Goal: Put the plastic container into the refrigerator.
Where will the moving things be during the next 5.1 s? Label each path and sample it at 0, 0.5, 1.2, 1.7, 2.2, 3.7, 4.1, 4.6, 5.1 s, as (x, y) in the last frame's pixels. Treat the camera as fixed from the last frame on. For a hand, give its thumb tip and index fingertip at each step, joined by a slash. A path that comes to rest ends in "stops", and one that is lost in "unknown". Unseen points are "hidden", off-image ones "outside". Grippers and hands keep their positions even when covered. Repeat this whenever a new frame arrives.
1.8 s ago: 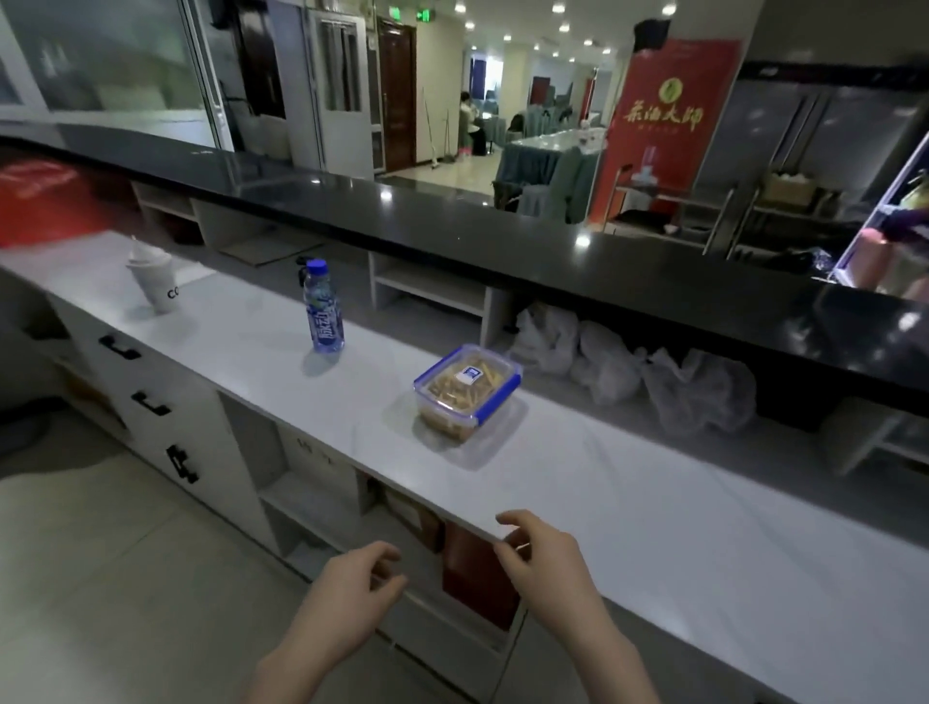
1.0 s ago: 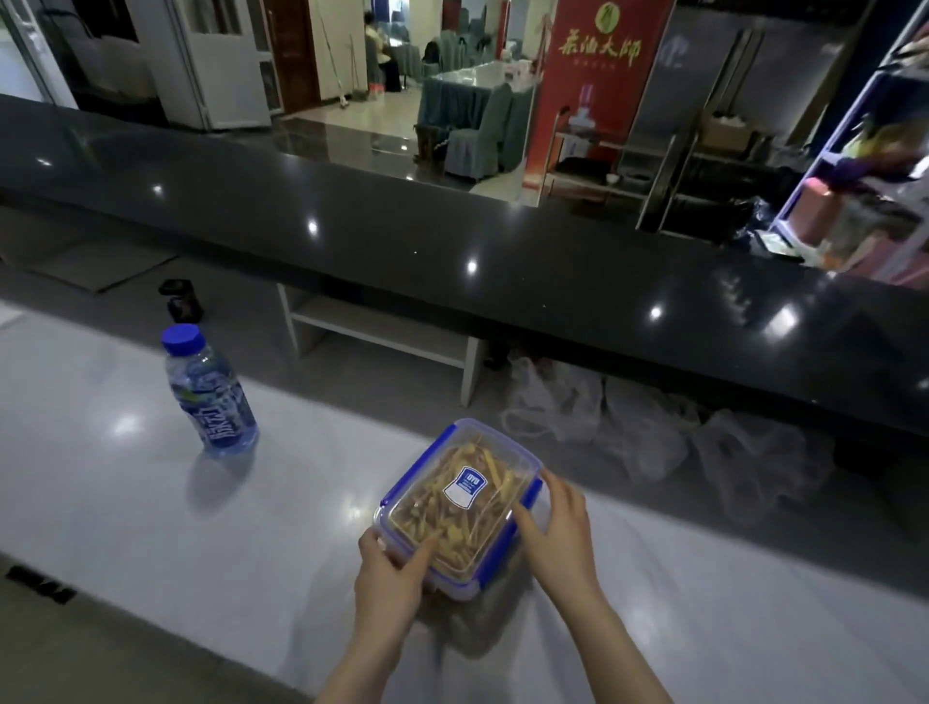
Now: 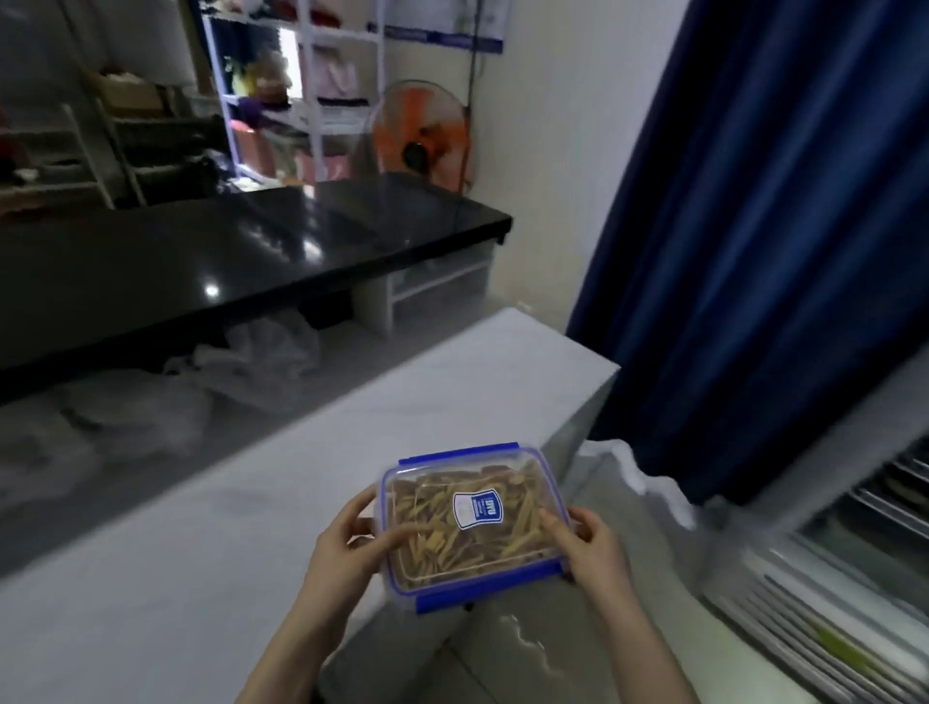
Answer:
clear plastic food container with blue clips: (470, 524) outside outside outside outside outside stops
left hand: (415, 528)/(398, 485) (818, 554)/(821, 496) outside outside outside outside outside outside outside
right hand: (541, 517)/(548, 511) outside outside outside outside outside outside outside outside

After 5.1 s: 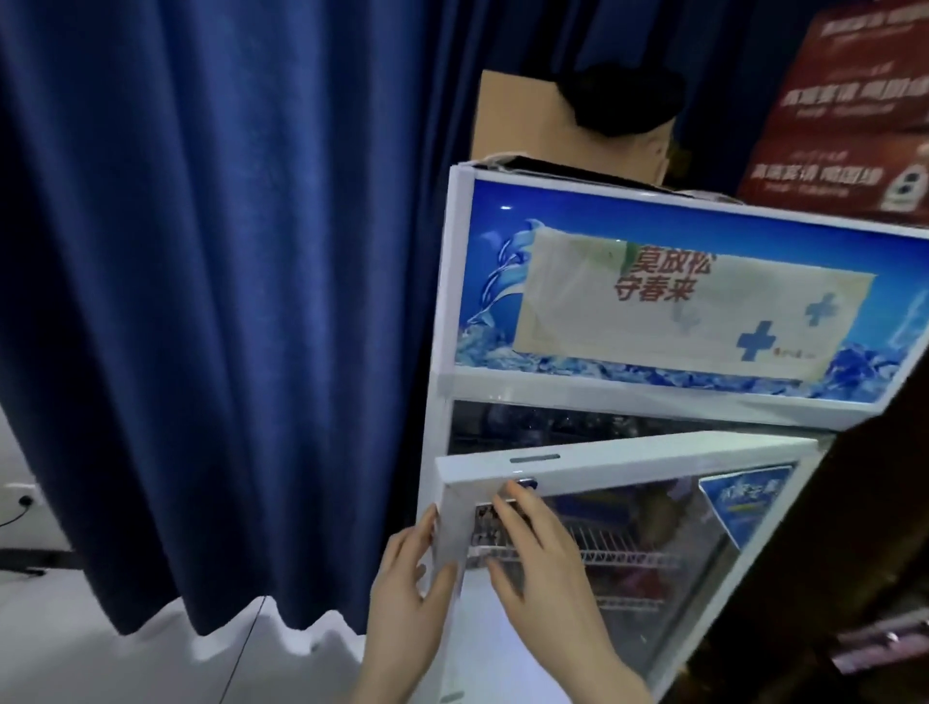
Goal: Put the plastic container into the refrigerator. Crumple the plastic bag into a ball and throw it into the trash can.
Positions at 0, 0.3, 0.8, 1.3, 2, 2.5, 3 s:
glass refrigerator door: (610, 581) (590, 526) (591, 526) (540, 566) hidden hidden hidden
left hand: (451, 562)/(437, 506) (436, 500)/(427, 452) (445, 495)/(430, 440) outside unknown
right hand: (486, 552)/(492, 491) (471, 494)/(476, 438) (467, 492)/(465, 436) outside unknown

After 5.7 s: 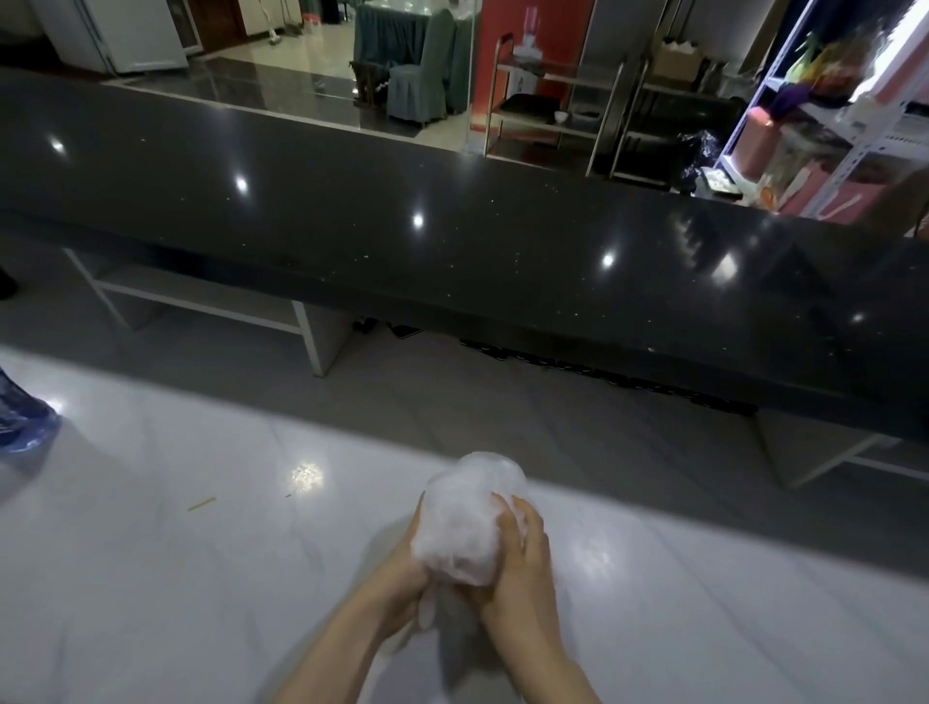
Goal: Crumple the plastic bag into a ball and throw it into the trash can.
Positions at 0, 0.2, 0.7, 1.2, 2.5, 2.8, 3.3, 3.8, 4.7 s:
translucent white plastic bag: (467, 518) (463, 512) (442, 511) (400, 496) hidden hidden hidden hidden outside
left hand: (463, 560)/(483, 535) (421, 563)/(419, 471) (446, 572)/(458, 482) (399, 499)/(400, 488) unknown
right hand: (444, 570)/(489, 492) (492, 534)/(491, 496) (461, 547)/(454, 498) (381, 559)/(405, 452) unknown

